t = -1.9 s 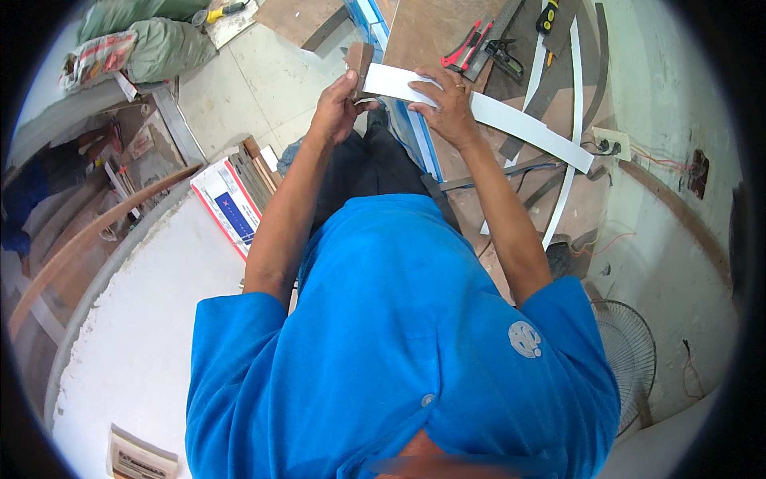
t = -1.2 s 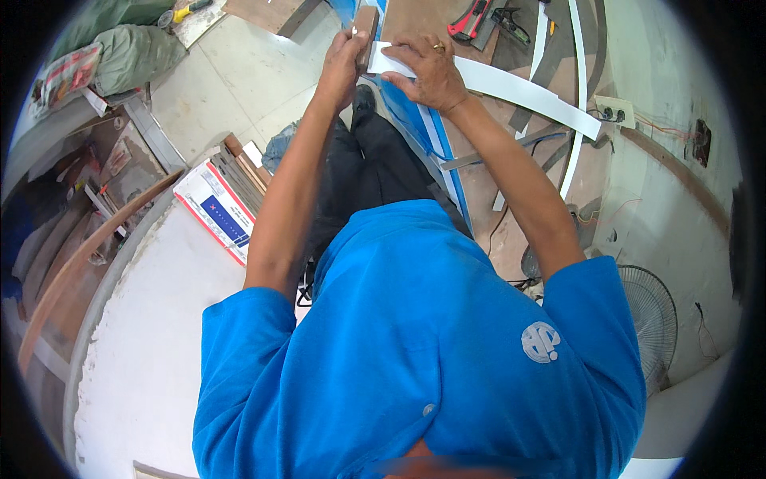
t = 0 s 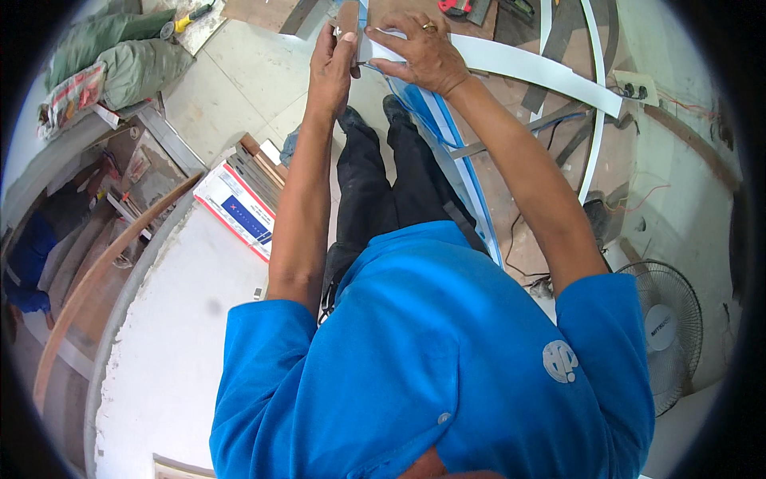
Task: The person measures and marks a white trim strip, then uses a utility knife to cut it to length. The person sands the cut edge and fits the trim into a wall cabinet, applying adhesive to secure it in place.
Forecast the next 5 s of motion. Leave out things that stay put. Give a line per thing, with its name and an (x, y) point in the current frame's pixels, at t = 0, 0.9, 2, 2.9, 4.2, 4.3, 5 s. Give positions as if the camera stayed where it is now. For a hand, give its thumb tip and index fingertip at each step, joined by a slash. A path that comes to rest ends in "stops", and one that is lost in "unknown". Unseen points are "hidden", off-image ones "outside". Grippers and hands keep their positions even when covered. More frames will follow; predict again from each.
wooden sanding block: (348, 26) (345, 20) (349, 59) (346, 20) (339, 12) (340, 12) (347, 20)
left hand: (351, 30)/(355, 24) (339, 13)/outside (353, 43)/(334, 32) (348, 12)/outside outside outside (349, 17)/(333, 4)

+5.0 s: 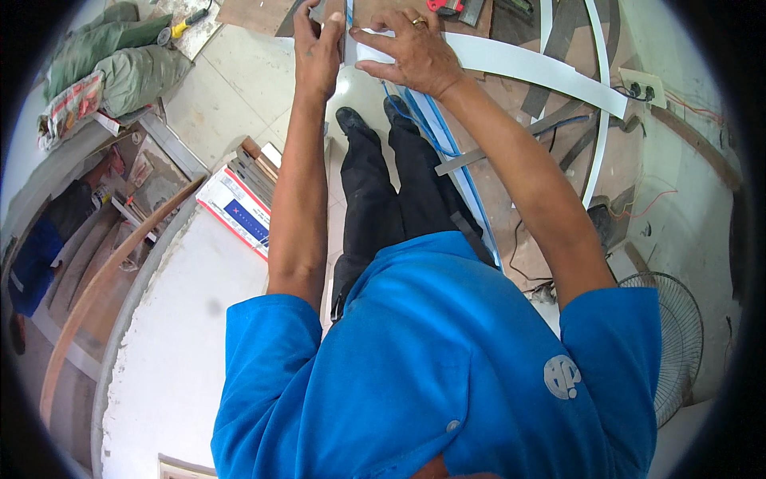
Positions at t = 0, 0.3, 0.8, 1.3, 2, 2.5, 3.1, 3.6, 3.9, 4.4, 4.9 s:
wooden sanding block: (336, 24) (336, 33) (334, 33) (321, 144) (345, 159) (353, 162) (359, 177) (363, 183) (359, 181) (351, 180) (346, 176)
left hand: (337, 22)/(322, 7) (338, 29)/(321, 15) (338, 30)/(319, 17) (310, 130)/(308, 119) (338, 143)/(339, 129) (333, 181)/(349, 131) (336, 204)/(362, 140) (346, 223)/(367, 140) (323, 201)/(367, 146) (300, 181)/(365, 154) (294, 181)/(361, 155)
right hand: (364, 67)/(356, 32) (363, 67)/(356, 33) (364, 66)/(355, 30) (374, 66)/(351, 57) (370, 67)/(354, 36) (373, 56)/(366, 29) (368, 51)/(356, 39) (339, 38)/(337, 26) (366, 56)/(340, 4) (396, 47)/(395, 27) (391, 38)/(377, 17)

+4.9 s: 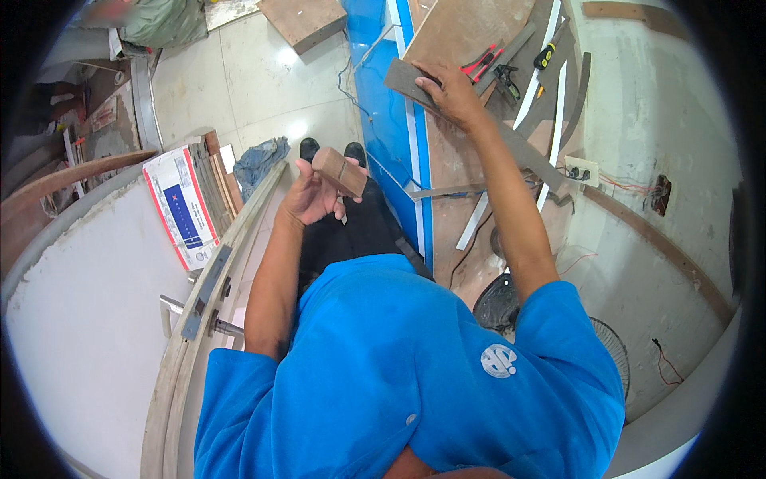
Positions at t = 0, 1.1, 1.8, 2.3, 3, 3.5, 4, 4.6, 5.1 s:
wooden sanding block: (340, 172) (387, 54) (380, 66) (355, 84) (366, 99) (372, 92) (372, 88) (348, 71) (332, 68)
left hand: (295, 158)/(357, 161) (391, 52)/(382, 35) (384, 64)/(375, 52) (341, 76)/(356, 73) (367, 93)/(358, 76) (375, 93)/(364, 77) (377, 80)/(365, 63) (339, 60)/(339, 51) (310, 93)/(316, 52)
right hand: (419, 82)/(416, 63) (395, 104)/(394, 80) (394, 101)/(393, 79) (394, 100)/(393, 78) (394, 102)/(394, 80) (395, 102)/(394, 80) (392, 103)/(391, 82) (396, 103)/(395, 79) (409, 91)/(407, 72)

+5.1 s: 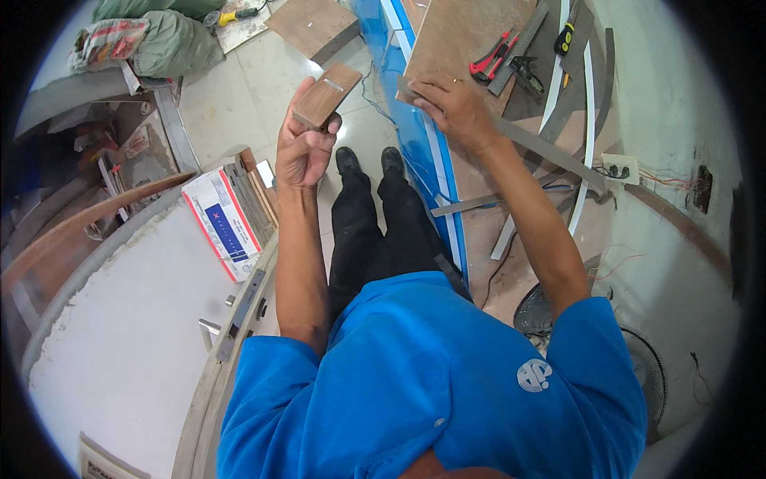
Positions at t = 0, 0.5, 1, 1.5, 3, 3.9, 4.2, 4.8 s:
wooden sanding block: (327, 96) (326, 119) (370, 88) (384, 61) (394, 61) (389, 61) (392, 65) (386, 85)
white and gray-brown trim strip: (512, 132) (508, 113) (501, 126) (501, 124) (507, 128) stops
left hand: (306, 129)/(310, 80) (281, 104)/(322, 85) (367, 72)/(368, 66) (391, 43)/(387, 39) (401, 56)/(393, 56) (394, 52)/(391, 59) (397, 52)/(394, 61) (392, 69)/(388, 71)
right hand: (418, 102)/(413, 82) (421, 72)/(416, 57) (403, 114)/(401, 87) (401, 109)/(401, 84) (405, 109)/(409, 85) stops

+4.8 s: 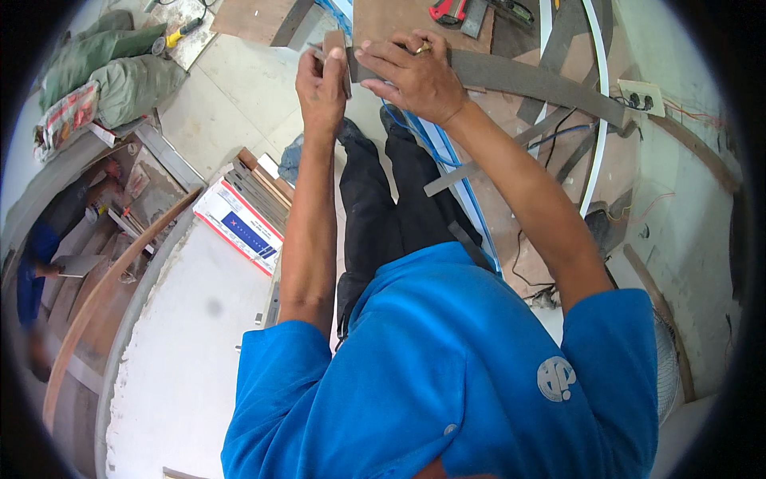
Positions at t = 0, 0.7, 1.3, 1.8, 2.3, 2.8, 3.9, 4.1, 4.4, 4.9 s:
wooden sanding block: (337, 60) (336, 27) (338, 39) (339, 30) (342, 54) (336, 35) (335, 28) (338, 40) (338, 46) (339, 29)
left hand: (336, 42)/(336, 42) (334, 20)/(335, 22) (338, 27)/(339, 30) (338, 23)/(338, 26) (338, 33)/(336, 39) (335, 23)/(336, 28) (334, 28)/(335, 37) (335, 27)/(337, 32) (335, 33)/(338, 40) (339, 19)/(339, 25)

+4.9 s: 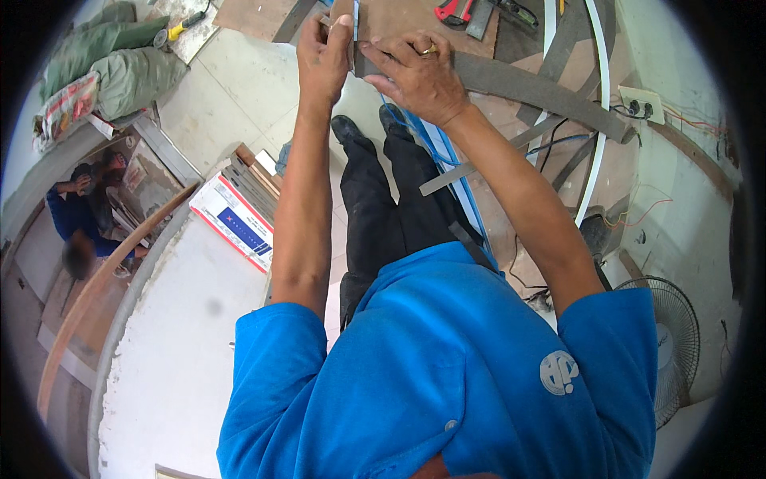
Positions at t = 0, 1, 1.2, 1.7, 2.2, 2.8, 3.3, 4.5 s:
wooden sanding block: (345, 29) (340, 85) (342, 99) (325, 81) (344, 48) (344, 32) (345, 33) (345, 44)
left hand: (346, 19)/(345, 25) (340, 71)/(340, 81) (328, 86)/(342, 90) (313, 69)/(328, 70) (346, 35)/(345, 41) (344, 18)/(348, 21) (349, 23)/(347, 23) (349, 26)/(345, 36)
right hand: (373, 84)/(364, 51) (373, 78)/(362, 46) (378, 83)/(369, 54) (375, 59)/(369, 34) (372, 78)/(369, 52) (369, 73)/(369, 42) (368, 47)/(369, 32) (370, 44)/(375, 33)

